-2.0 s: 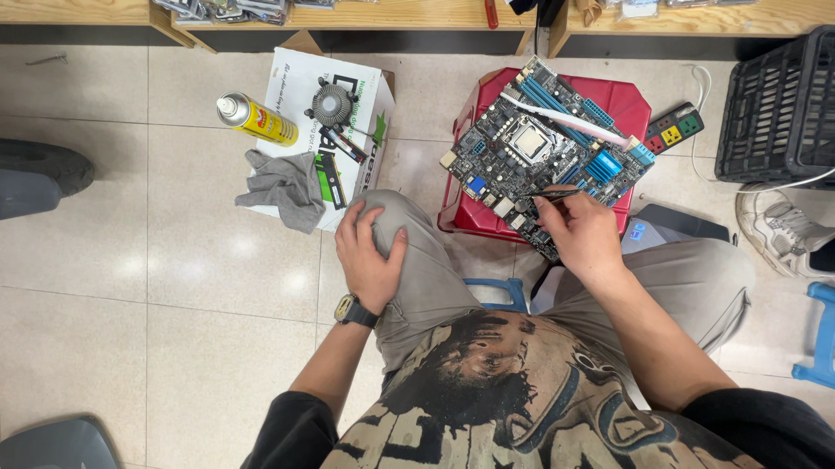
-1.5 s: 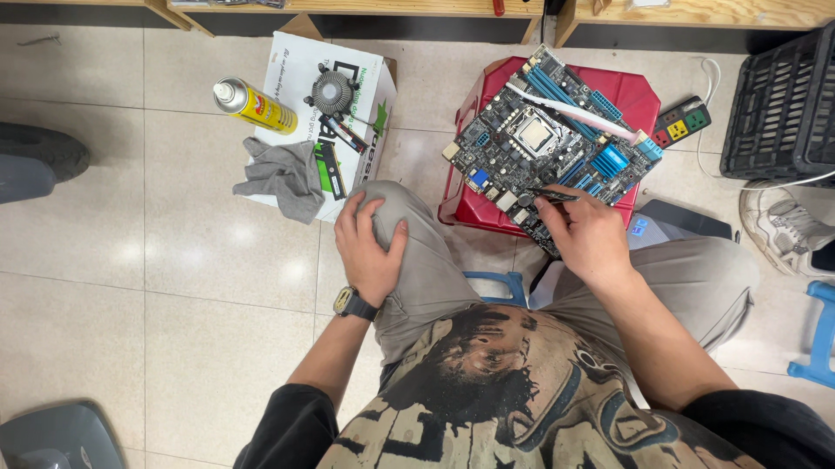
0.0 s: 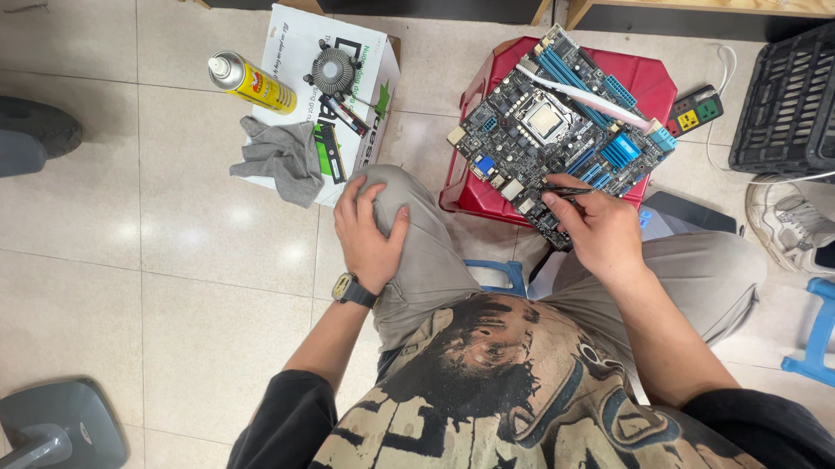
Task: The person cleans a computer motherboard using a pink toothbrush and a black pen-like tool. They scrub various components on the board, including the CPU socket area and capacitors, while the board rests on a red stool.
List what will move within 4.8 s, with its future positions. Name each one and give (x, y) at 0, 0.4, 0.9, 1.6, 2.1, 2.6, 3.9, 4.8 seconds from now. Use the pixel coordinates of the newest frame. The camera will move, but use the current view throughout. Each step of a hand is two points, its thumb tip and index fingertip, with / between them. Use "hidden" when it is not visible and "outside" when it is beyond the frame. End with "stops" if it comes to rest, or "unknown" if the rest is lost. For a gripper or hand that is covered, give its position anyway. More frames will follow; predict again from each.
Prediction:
black pen-like tweezers: (569, 190) (567, 189) (570, 189) (567, 187) (572, 189) (576, 190) (565, 186) (680, 205)
left hand: (404, 208)/(382, 187) (404, 208)/(382, 186) (404, 207)/(383, 186) (404, 207)/(382, 186) (405, 207)/(383, 186) (405, 206)/(383, 185) (405, 206)/(384, 185) (541, 179)/(531, 173)
right hand: (553, 194)/(553, 178) (551, 194)/(553, 178) (550, 193)/(555, 196) (548, 190)/(554, 194) (550, 194)/(554, 194) (551, 192)/(553, 193) (545, 191)/(550, 190) (662, 202)/(662, 193)

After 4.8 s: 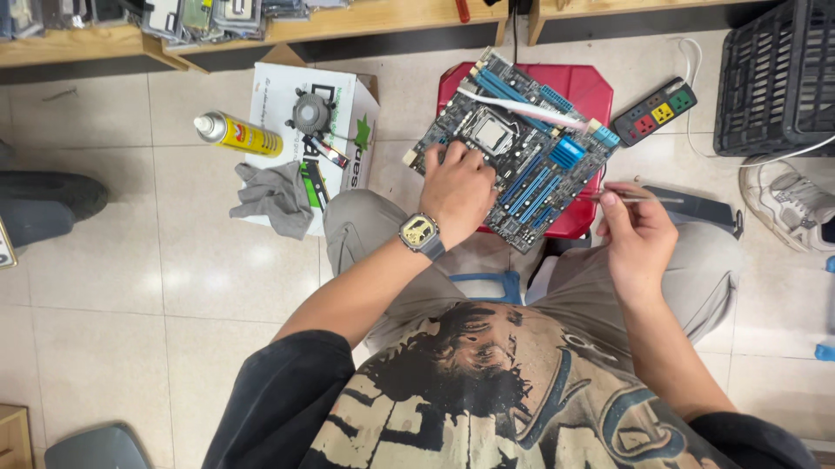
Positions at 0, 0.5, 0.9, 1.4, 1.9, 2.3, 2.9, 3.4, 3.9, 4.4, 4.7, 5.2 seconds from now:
black pen-like tweezers: (629, 198) (639, 193) (640, 196) (639, 197) (639, 198) (643, 200) (644, 202) (631, 184) (530, 139) (523, 141) (520, 142) (513, 145)
left hand: (497, 189)/(486, 185) (493, 197)/(484, 191) (496, 208)/(484, 203) (511, 171)/(510, 169) (498, 161)/(498, 152) (490, 161)/(504, 150) (496, 161)/(502, 152) (494, 161)/(502, 148) (510, 160)/(507, 145) (506, 157)/(500, 146) (502, 155)/(499, 147) (494, 156)/(496, 151)
right hand: (611, 197)/(611, 188) (626, 190)/(626, 184) (627, 193)/(626, 188) (622, 193)/(622, 187) (620, 195)/(620, 189) (623, 197)/(624, 191) (624, 199)/(625, 193) (600, 182)/(605, 169) (523, 152)/(524, 141) (515, 153)/(514, 140) (511, 152)/(514, 141) (512, 154)/(521, 149)

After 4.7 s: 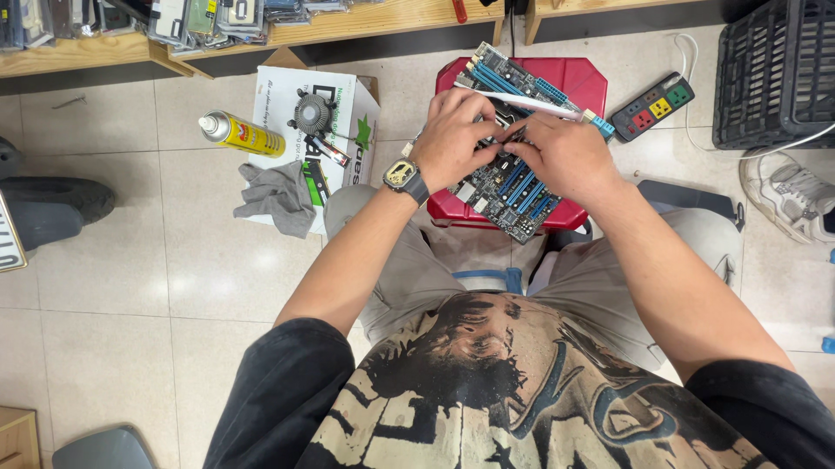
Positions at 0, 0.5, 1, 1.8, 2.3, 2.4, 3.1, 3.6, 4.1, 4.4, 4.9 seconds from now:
black pen-like tweezers: (517, 133) (510, 135) (514, 135) (521, 138) (554, 133) (564, 136) (579, 156) (584, 157) (580, 158) (566, 145) (572, 138)
left hand: (500, 147)/(497, 138) (492, 147)/(494, 142) (497, 148)/(493, 139) (504, 153)/(504, 144) (493, 161)/(504, 146) (494, 158)/(500, 148) (512, 145)/(509, 144) (504, 159)/(503, 157) stops
right hand: (509, 142)/(512, 132) (509, 144)/(518, 139) (509, 143)/(524, 139) (515, 149)/(515, 139) (542, 141)/(555, 155) (549, 144)/(572, 167) (560, 163)/(580, 190) (563, 159)/(564, 151) (562, 162)/(564, 153) (547, 150)/(551, 142) (547, 139)/(555, 139)

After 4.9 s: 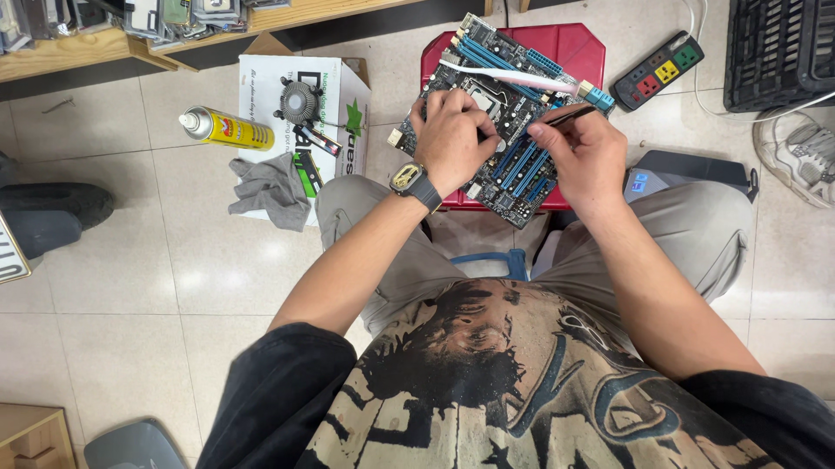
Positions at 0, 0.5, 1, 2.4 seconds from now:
black pen-like tweezers: (564, 119) (541, 125) (537, 125) (538, 133)
right hand: (537, 121)/(545, 120) (518, 127)/(528, 128) (515, 131)/(522, 131) (516, 131)/(519, 132)

